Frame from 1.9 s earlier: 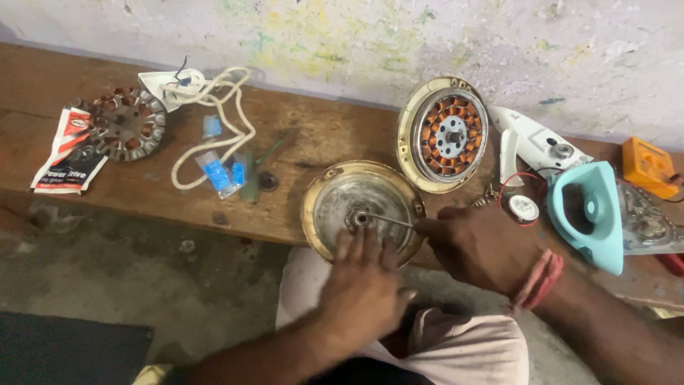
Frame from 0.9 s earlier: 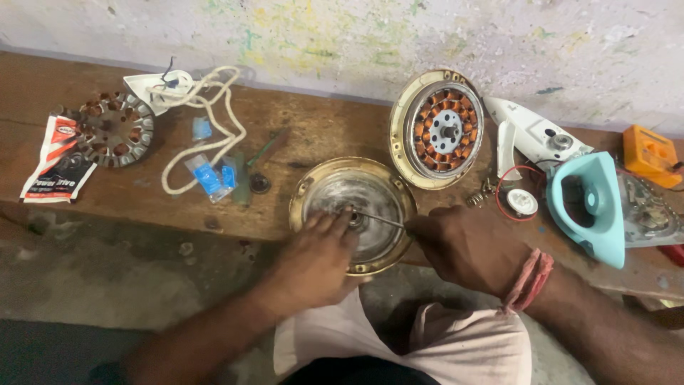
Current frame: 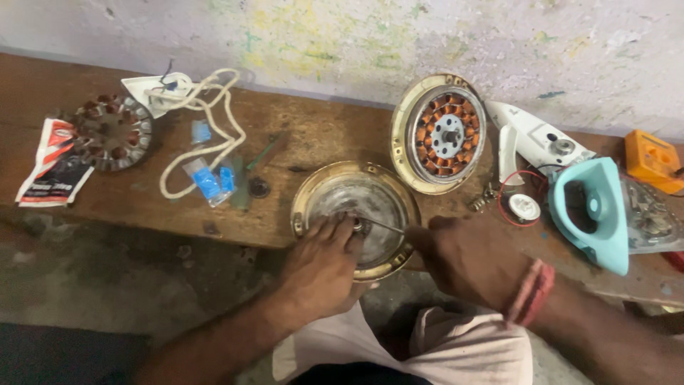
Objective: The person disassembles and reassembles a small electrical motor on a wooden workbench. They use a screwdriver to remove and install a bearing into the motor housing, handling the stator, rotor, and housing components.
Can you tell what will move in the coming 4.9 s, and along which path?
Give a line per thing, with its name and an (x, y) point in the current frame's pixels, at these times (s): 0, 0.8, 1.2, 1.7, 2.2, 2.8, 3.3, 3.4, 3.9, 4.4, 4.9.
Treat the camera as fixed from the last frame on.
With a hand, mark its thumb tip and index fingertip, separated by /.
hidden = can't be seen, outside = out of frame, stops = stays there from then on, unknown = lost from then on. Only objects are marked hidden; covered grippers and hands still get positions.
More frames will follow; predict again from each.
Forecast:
green-handled screwdriver: (413, 234) (414, 229) (411, 228) (419, 231) (413, 232) (413, 227) (409, 226) (403, 224) (410, 238) (411, 231) (402, 232)
left hand: (374, 286)/(358, 232) (367, 285)/(356, 240) (366, 282)/(354, 236) (366, 282)/(357, 236) (366, 280)/(360, 233) (364, 281)/(355, 239) (411, 281)/(389, 242) (428, 301)/(402, 250) (355, 278)/(343, 224) stops
right hand: (426, 257)/(414, 243) (438, 261)/(412, 242) (432, 263)/(417, 243) (436, 264)/(414, 240) (434, 253)/(416, 240) (421, 238)/(408, 233) (409, 235)/(408, 229) (409, 242)/(412, 233) (429, 252)/(419, 244) (425, 249)/(404, 235) (408, 239)/(410, 240)

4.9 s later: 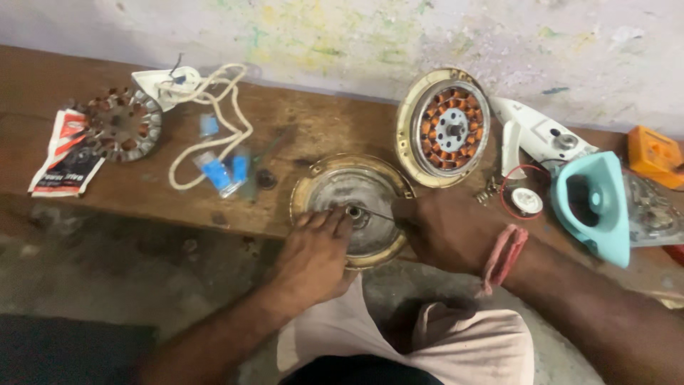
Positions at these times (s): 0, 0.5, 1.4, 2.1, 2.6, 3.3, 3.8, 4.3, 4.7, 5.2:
green-handled screwdriver: (406, 224) (413, 232) (412, 217) (405, 228) (401, 222) (417, 225) (407, 224) (412, 227) (443, 229) (472, 220)
left hand: (356, 271)/(348, 218) (352, 264)/(347, 215) (351, 272)/(349, 218) (352, 268)/(350, 228) (352, 269)/(349, 235) (349, 272)/(350, 237) (350, 272)/(348, 235) (354, 271)/(350, 236) (348, 254)/(346, 215) (315, 197)/(304, 192)
right hand: (413, 230)/(414, 232) (416, 235)/(412, 234) (425, 235)/(405, 224) (415, 240)/(410, 231) (418, 242)/(405, 231) (435, 239)/(423, 230) (423, 237)/(414, 231) (433, 236)/(410, 227) (454, 247)/(444, 225) (472, 241)/(476, 228)

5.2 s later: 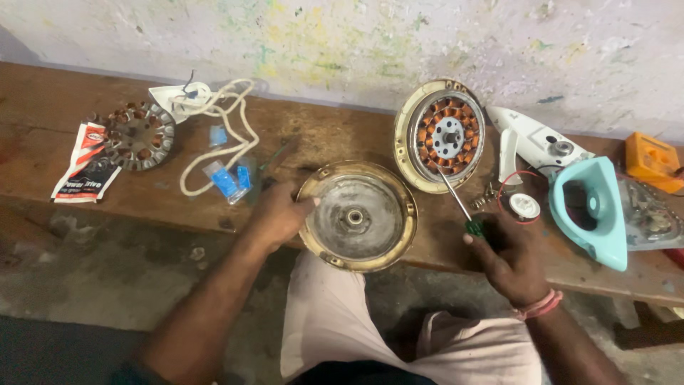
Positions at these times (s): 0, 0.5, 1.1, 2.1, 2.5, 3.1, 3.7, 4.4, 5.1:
cream round motor housing cover: (356, 216) (324, 164) (293, 146) (387, 220) (390, 222) (386, 226) (388, 225) (397, 226) (366, 238)
green-handled screwdriver: (469, 220) (472, 220) (471, 224) hidden hidden (488, 220) stops
left hand: (317, 199)/(306, 195) (291, 167)/(292, 152) (234, 135)/(218, 133) (364, 234)/(346, 193) (404, 271)/(397, 212) (385, 256)/(385, 216) (390, 261)/(389, 223) (374, 252)/(401, 218) (361, 242)/(380, 220)
right hand: (470, 241)/(473, 228) (468, 240)/(470, 228) (465, 244)/(464, 222) (425, 234)/(411, 230) (429, 242)/(418, 240) (425, 244)/(415, 246) (425, 244)/(417, 236) (431, 257)/(438, 226) (394, 345)/(400, 254)

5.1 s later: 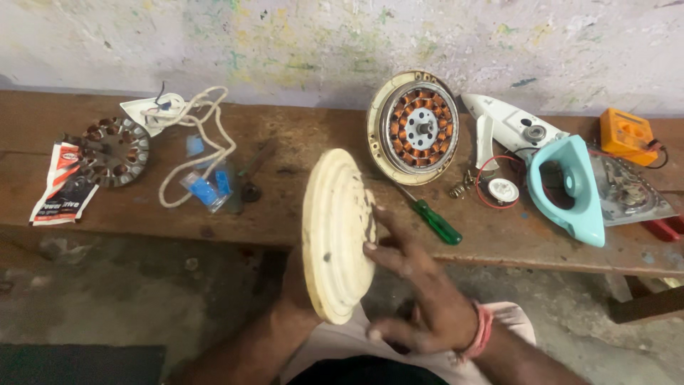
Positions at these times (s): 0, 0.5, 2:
cream round motor housing cover: (338, 235) (345, 242) (359, 201)
left hand: (335, 240)/(355, 216) (345, 237)/(364, 207) (392, 230)/(387, 179)
right hand: (370, 338)/(366, 248) (367, 277)/(387, 206) (423, 187)/(429, 174)

